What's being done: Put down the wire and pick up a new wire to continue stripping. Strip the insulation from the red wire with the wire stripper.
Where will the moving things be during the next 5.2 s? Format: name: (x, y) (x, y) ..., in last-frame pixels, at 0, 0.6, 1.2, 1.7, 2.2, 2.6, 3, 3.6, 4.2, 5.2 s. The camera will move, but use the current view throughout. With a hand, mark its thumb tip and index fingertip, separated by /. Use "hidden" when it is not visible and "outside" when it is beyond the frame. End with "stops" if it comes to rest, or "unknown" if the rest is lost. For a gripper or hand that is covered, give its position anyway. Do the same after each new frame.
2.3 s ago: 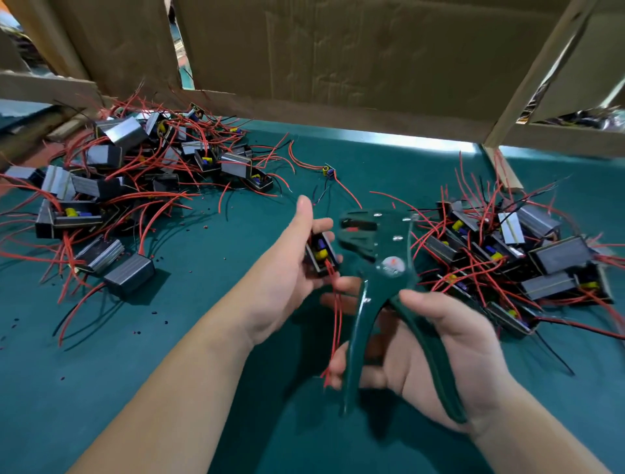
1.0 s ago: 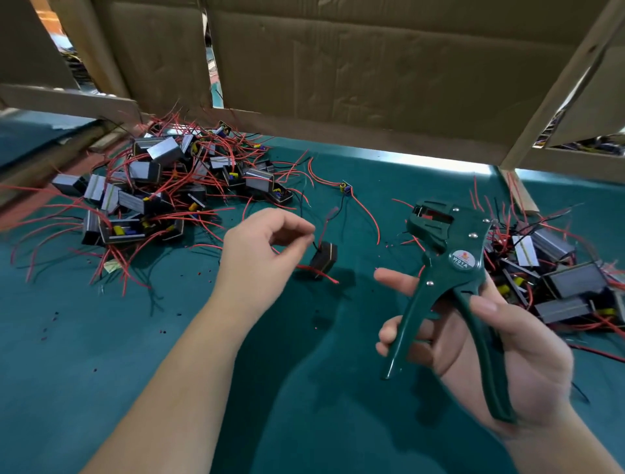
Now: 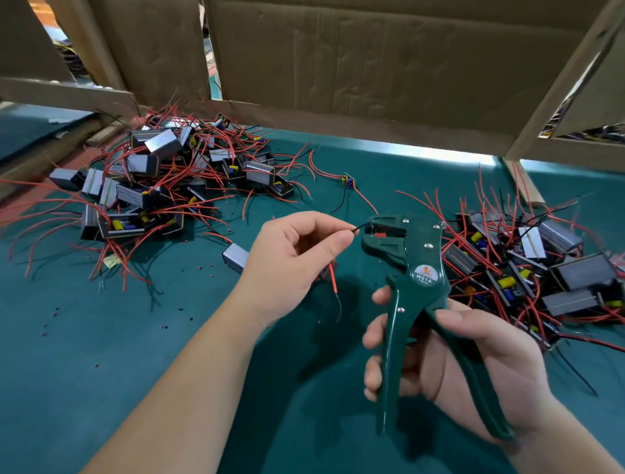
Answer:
green wire stripper: (420, 288) (423, 294) (423, 296) (426, 295) (436, 284) (418, 290) (425, 299) (426, 300) (432, 298) (456, 269)
left hand: (352, 237)/(355, 235) (348, 225)/(358, 222) (350, 224)/(358, 221) (349, 244)/(369, 250) (342, 248)/(341, 257) (344, 220)/(346, 218) (366, 231)/(368, 234) (362, 228)/(370, 228) (363, 243)/(360, 211) (364, 272)/(358, 220)
right hand: (419, 317)/(363, 295) (412, 332)/(375, 308) (412, 339)/(372, 314) (402, 312)/(384, 318) (437, 322)/(381, 291) (430, 334)/(371, 300) (392, 348)/(372, 290) (405, 332)/(373, 316) (407, 310)/(387, 324) (424, 308)/(397, 260)

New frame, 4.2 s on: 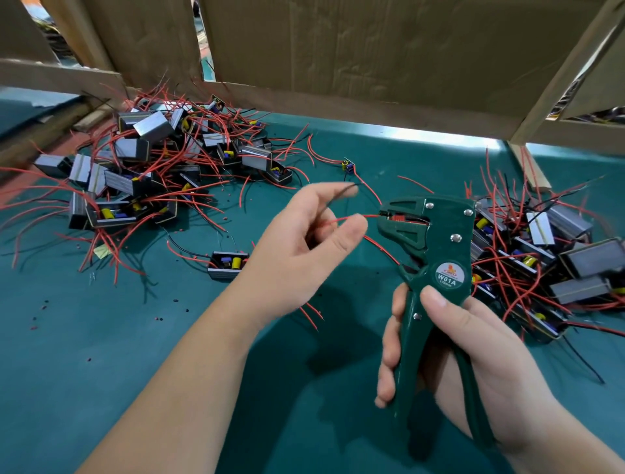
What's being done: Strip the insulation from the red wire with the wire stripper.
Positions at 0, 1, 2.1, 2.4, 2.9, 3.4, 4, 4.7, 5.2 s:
green wire stripper: (441, 287) (466, 257) (509, 248) (503, 248) (500, 249) (499, 248) (471, 256) (433, 281) (446, 288)
small black wired module: (228, 265) (228, 265) (328, 230) (374, 274) (379, 283) (330, 266) (337, 269) hidden hidden
left hand: (367, 230)/(363, 197) (367, 261)/(360, 206) (306, 228)/(297, 210) (352, 273)/(371, 274) (359, 232)/(351, 245) (359, 267)/(332, 253) (343, 218)/(354, 225) (363, 208)/(363, 218) (373, 214)/(375, 217)
right hand: (416, 301)/(392, 315) (432, 298)/(402, 248) (480, 273)/(461, 214) (484, 281)/(455, 218) (485, 280)/(450, 225) (483, 278)/(446, 228) (469, 288)/(406, 240) (415, 340)/(342, 291) (415, 313)/(389, 306)

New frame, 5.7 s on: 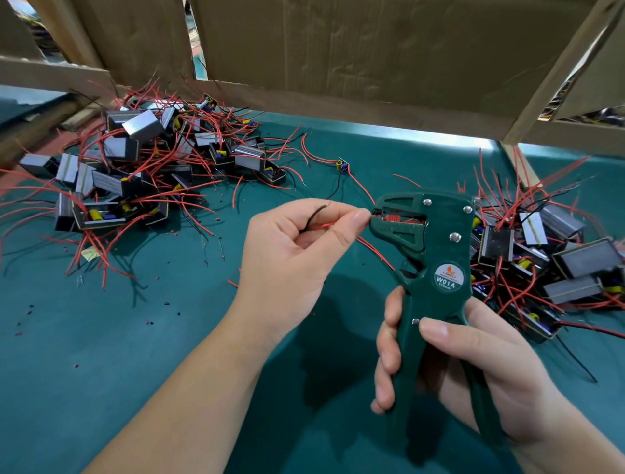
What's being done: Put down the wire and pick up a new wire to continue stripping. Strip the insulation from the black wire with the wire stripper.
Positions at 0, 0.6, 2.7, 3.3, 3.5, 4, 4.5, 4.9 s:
green wire stripper: (440, 289) (456, 265) hidden (486, 260) (422, 280) (472, 253) (495, 249) (486, 253)
small black wired module: hidden hidden hidden (340, 260) (362, 263) (434, 207) hidden hidden
left hand: (368, 218)/(367, 222) (301, 193)/(316, 218) unknown
right hand: (416, 325)/(385, 315) (460, 292)/(395, 273) unknown

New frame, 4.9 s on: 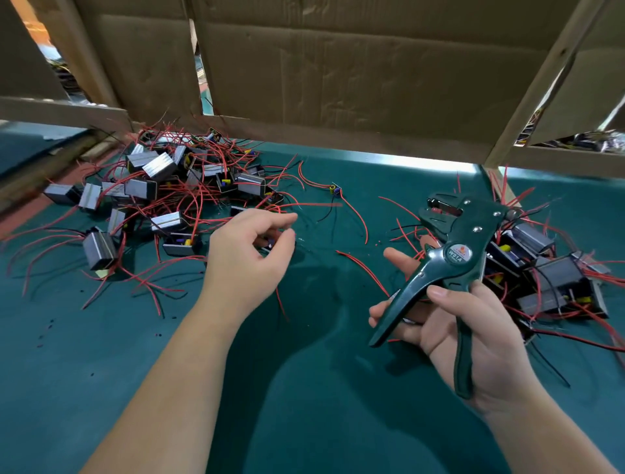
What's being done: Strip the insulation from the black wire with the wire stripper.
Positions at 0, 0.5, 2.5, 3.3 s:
green wire stripper: (453, 266) (445, 269) hidden (406, 304)
small black wired module: (266, 244) (281, 313) hidden hidden
left hand: (287, 231)/(298, 217) (311, 244)/(319, 280) unknown
right hand: (427, 294)/(412, 255) (438, 296)/(393, 250) unknown

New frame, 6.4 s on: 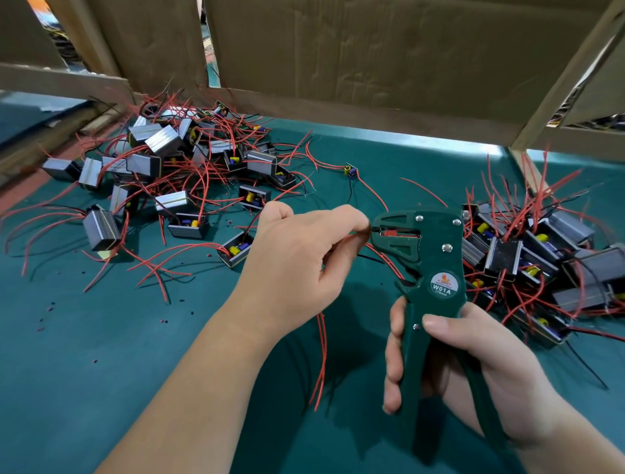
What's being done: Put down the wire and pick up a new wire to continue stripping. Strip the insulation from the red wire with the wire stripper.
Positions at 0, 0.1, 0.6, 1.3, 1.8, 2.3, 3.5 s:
green wire stripper: hidden hidden (475, 269) (514, 250) (484, 260) (453, 274) (447, 297)
small black wired module: hidden hidden (322, 255) (615, 262) (615, 322) stops
small black wired module: (236, 249) (236, 249) (236, 249) (282, 229) (297, 250) (314, 280) (320, 284)

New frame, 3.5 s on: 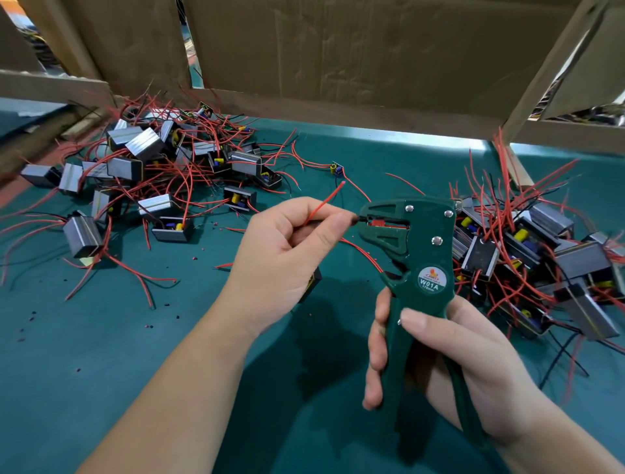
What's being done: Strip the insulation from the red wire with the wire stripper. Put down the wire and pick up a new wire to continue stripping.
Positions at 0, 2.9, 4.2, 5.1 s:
green wire stripper: (425, 291) (431, 293) (452, 257) (505, 245)
small black wired module: (310, 283) hidden (419, 231) (340, 200)
left hand: (352, 213)/(355, 220) (351, 211)/(365, 221) (339, 229)/(328, 166) (319, 216)/(291, 166)
right hand: (403, 322)/(374, 316) (387, 327)/(361, 316) (423, 306)/(386, 252) (494, 275)/(442, 222)

